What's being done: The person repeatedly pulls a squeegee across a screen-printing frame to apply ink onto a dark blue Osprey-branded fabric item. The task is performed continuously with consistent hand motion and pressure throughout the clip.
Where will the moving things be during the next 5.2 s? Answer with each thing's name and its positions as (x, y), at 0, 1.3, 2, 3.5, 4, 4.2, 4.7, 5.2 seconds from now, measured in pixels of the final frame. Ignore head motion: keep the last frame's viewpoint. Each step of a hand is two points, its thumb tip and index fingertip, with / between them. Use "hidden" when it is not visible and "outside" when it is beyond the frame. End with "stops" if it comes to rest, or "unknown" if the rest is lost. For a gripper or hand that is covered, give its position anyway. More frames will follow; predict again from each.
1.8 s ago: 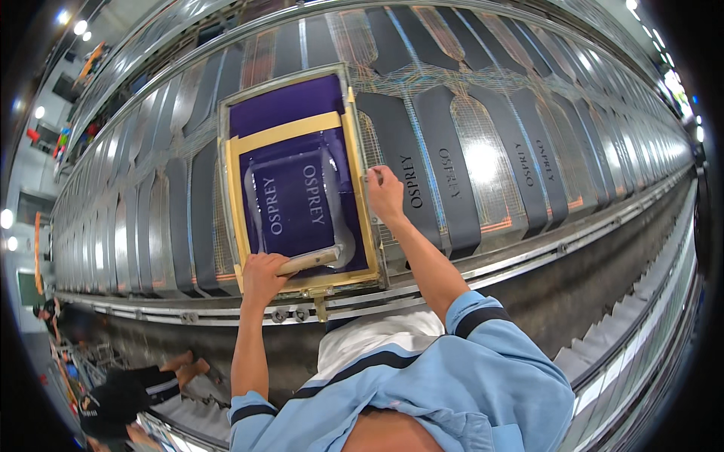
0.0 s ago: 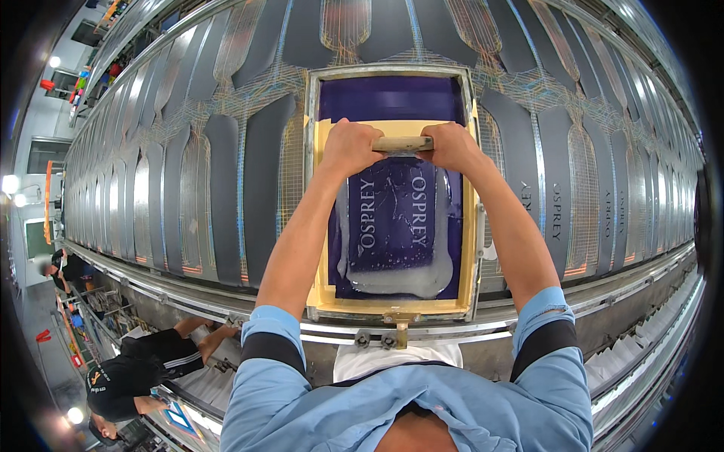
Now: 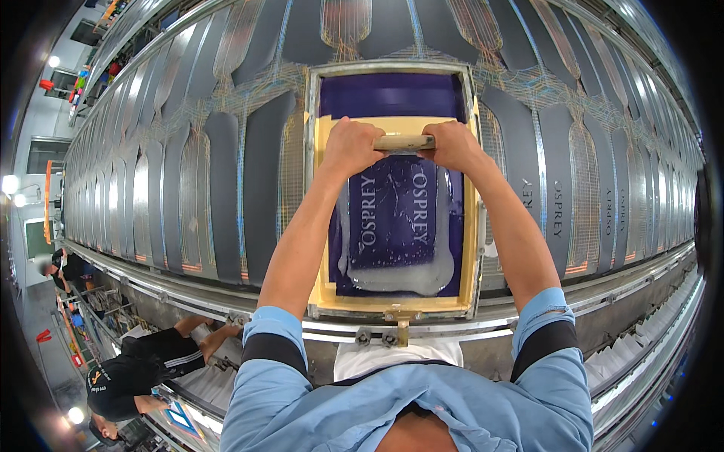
purple screen-printing frame: (394, 188) (395, 179) (265, 195) (259, 197) (263, 191) (263, 192) (251, 189) (251, 189)
wooden-handled squeegee: (399, 142) (395, 165) (274, 277) (219, 225) (207, 187) (233, 184) (250, 148) (255, 259)
left hand: (385, 156)/(377, 145) (376, 180)/(381, 170) (264, 284)/(270, 272) (223, 242)/(218, 238) (210, 195)/(207, 192) (225, 200)/(224, 195) (235, 160)/(235, 151) (239, 263)/(239, 253)
right hand: (422, 155)/(429, 143) (490, 184)/(493, 188) (359, 178)/(367, 176) (331, 179)/(342, 181) (338, 182)/(345, 183) (329, 183)/(341, 179) (268, 155)/(275, 143) (281, 259)/(275, 249)

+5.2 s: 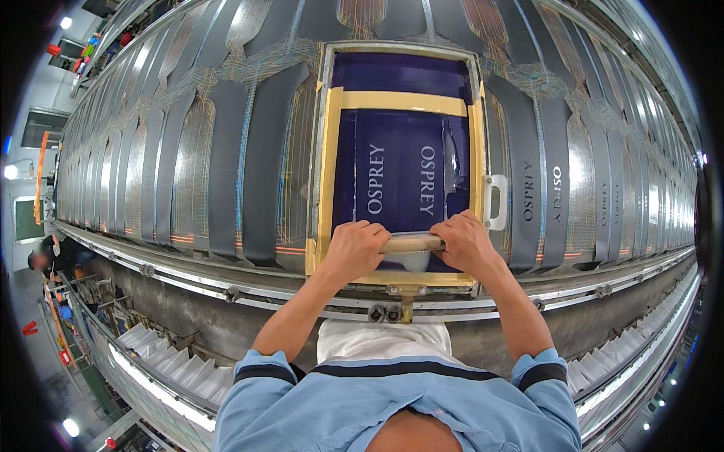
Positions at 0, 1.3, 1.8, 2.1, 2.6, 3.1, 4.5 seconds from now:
purple screen-printing frame: (402, 162) (406, 163) (266, 160) (274, 164) (262, 164) (262, 164) (258, 170)
wooden-handled squeegee: (407, 243) (407, 246) (253, 243) (244, 270) (244, 154) (260, 182) (254, 240)
left hand: (381, 249)/(385, 235) (372, 252)/(379, 240) (233, 253)/(235, 241) (225, 271)/(228, 263) (233, 159)/(234, 151) (243, 190)/(241, 187) (241, 246)/(242, 238)
right hand: (441, 242)/(435, 230) (500, 165)/(504, 172) (346, 155)/(354, 161) (339, 156)/(347, 161) (273, 145)/(286, 133) (282, 185)/(278, 175) (304, 189)/(320, 176)

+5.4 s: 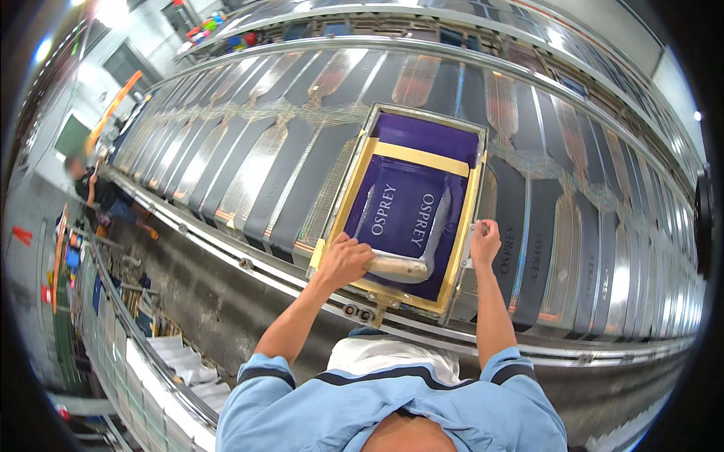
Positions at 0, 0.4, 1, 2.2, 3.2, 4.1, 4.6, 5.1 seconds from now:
purple screen-printing frame: (409, 205) (410, 212) (409, 210) (409, 210) (322, 183) (294, 175) stops
wooden-handled squeegee: (387, 266) (388, 273) (423, 174) (411, 223) (304, 228) (294, 166) (296, 189) (309, 151)
left hand: (365, 266)/(371, 258) (365, 267)/(374, 262) (405, 178)/(403, 171) (392, 222)/(392, 216) (290, 230)/(294, 220) (287, 170)/(285, 165) (282, 190)/(283, 183) (297, 157)/(296, 150)
right hand: (479, 222)/(482, 224) (480, 227)/(484, 231) (438, 187)/(443, 179) (425, 235)/(429, 224) (390, 199)/(396, 200) (306, 164)/(316, 156) (310, 198)/(312, 190) (323, 162)/(327, 155)

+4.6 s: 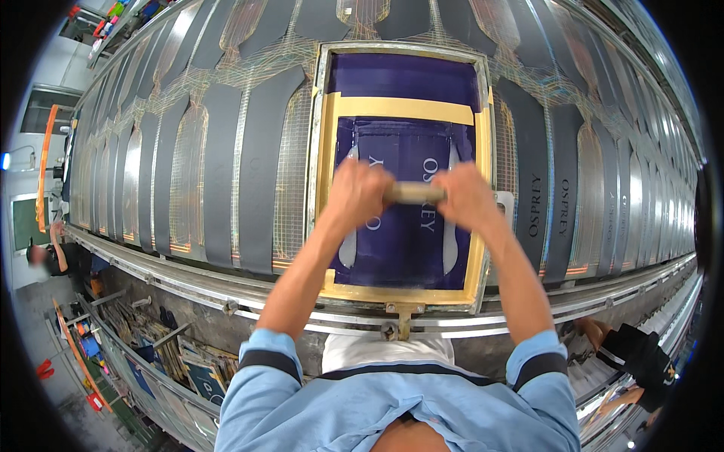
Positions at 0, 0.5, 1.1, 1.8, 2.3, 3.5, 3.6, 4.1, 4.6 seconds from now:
purple screen-printing frame: (403, 172) (403, 172) (403, 172) (350, 162) (248, 168) stops
wooden-handled squeegee: (411, 193) (409, 123) (411, 255) (352, 251) (241, 270) (244, 231) (247, 246) (250, 127) (245, 245)
left hand: (385, 197)/(386, 188) (390, 137)/(386, 125) (387, 250)/(389, 243) (324, 257)/(327, 245) (224, 275)/(226, 264) (224, 226)/(223, 222) (228, 243)/(228, 234) (237, 141)/(230, 132) (230, 249)/(229, 238)
right hand: (438, 202)/(438, 189) (439, 139)/(438, 126) (435, 257)/(436, 240) (462, 167)/(464, 170) (330, 167)/(339, 170) (264, 233)/(261, 221) (264, 250)/(261, 236) (268, 139)/(273, 123) (258, 235)/(272, 215)

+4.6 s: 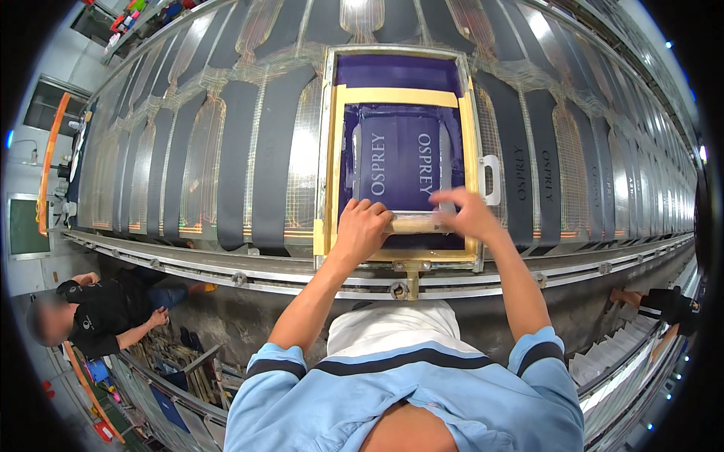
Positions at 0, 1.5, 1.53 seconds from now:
wooden-handled squeegee: (411, 224) (251, 174) (251, 161)
left hand: (382, 233)/(388, 218) (233, 179)/(237, 172) (234, 169)/(236, 163)
right hand: (436, 209)/(442, 191) (317, 148)/(329, 146) (302, 144)/(315, 139)

